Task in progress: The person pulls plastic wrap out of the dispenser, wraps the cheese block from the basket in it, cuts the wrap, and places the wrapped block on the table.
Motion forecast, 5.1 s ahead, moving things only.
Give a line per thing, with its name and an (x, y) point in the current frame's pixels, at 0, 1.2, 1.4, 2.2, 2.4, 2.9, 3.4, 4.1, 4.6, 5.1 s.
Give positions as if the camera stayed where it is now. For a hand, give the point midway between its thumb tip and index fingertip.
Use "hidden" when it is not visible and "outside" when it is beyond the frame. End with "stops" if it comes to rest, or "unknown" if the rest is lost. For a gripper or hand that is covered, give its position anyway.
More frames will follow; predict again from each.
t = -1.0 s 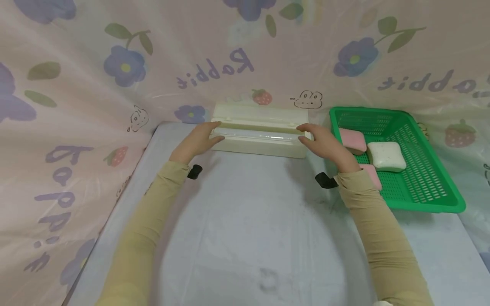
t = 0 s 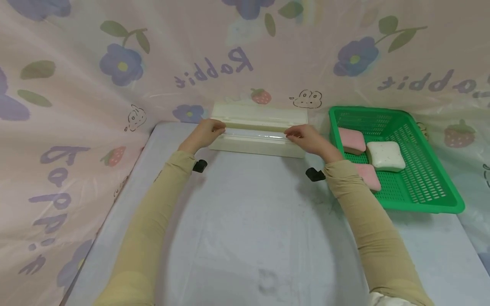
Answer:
clear plastic wrap sheet: (256, 136) (257, 136) (257, 136) (257, 134) (256, 133) (256, 129) (257, 126) (257, 120) stops
left hand: (227, 128) (227, 133) (227, 131) (227, 130) (226, 128) (221, 121) (218, 113) (214, 103) (209, 99) (206, 103)
right hand: (289, 136) (290, 138) (290, 136) (291, 135) (292, 132) (296, 126) (300, 118) (306, 108) (310, 107) (311, 114)

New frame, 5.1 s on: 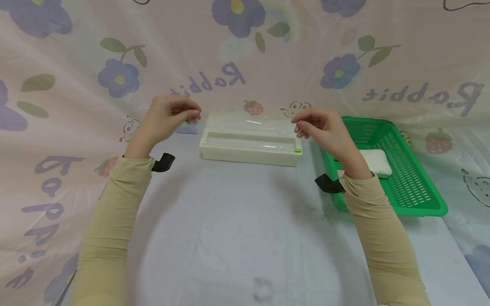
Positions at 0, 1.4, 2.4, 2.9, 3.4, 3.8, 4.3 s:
clear plastic wrap sheet: (249, 130) (245, 175) (246, 189) stops
left hand: (200, 112) (196, 199) (206, 224) (200, 213) stops
right hand: (299, 122) (295, 203) (288, 234) (288, 244) (292, 253) (298, 261) (325, 213)

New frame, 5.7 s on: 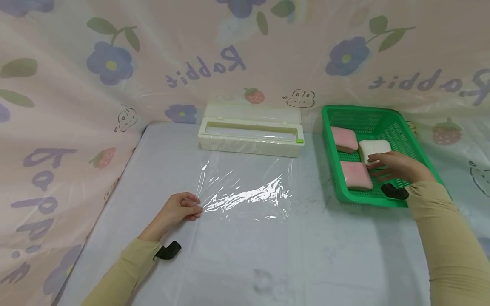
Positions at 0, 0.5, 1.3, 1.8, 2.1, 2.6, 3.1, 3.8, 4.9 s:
pink cheese block: (356, 175) (356, 172) (365, 146) (344, 134) (314, 145) (277, 167) (255, 183) (247, 189) (246, 192)
right hand: (373, 158) (368, 163) (385, 134) (367, 125) (335, 133) (295, 159) (271, 174) (263, 180) (260, 184)

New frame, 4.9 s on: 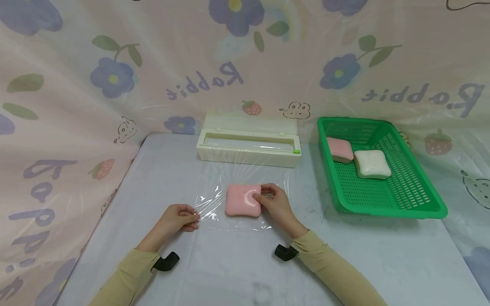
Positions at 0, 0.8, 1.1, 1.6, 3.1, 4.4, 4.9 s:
clear plastic wrap sheet: (243, 197) (243, 197) (244, 197) (245, 197) (245, 188) (246, 185) (247, 184)
left hand: (199, 219) (200, 218) (199, 218) (199, 214) (200, 197) (234, 210) (234, 208)
right hand: (257, 193) (265, 191) (279, 210) (285, 230) (282, 207) (257, 208) (256, 201)

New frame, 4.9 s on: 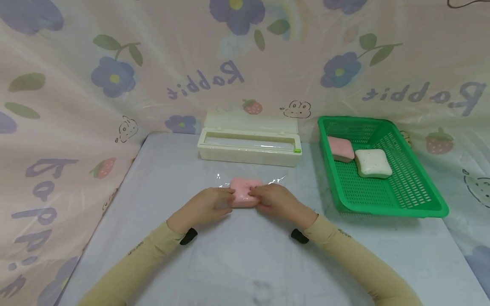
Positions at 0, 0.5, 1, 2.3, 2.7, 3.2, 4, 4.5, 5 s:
pink cheese block: (247, 192) (246, 182) (247, 171) (247, 165) stops
clear plastic wrap sheet: (247, 184) (247, 177) (248, 170) (249, 166) (248, 165) (248, 165) (248, 168) (248, 166) (274, 170)
left hand: (235, 207) (235, 186) (237, 168) (226, 159) (223, 159) (213, 161) (217, 165) (217, 165) (208, 145)
right hand: (256, 200) (257, 180) (264, 168) (279, 164) (285, 163) (283, 164) (282, 165) (281, 164) (298, 162)

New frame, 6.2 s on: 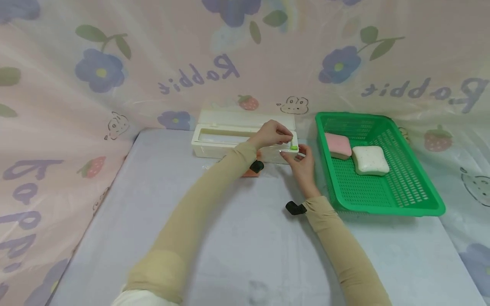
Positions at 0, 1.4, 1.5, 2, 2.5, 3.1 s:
small green cutter slider: (294, 147) (291, 147) (290, 146) (249, 145) (247, 145) (244, 144)
left hand: (295, 138) (291, 145) (291, 145) (253, 143) (249, 142) (245, 142)

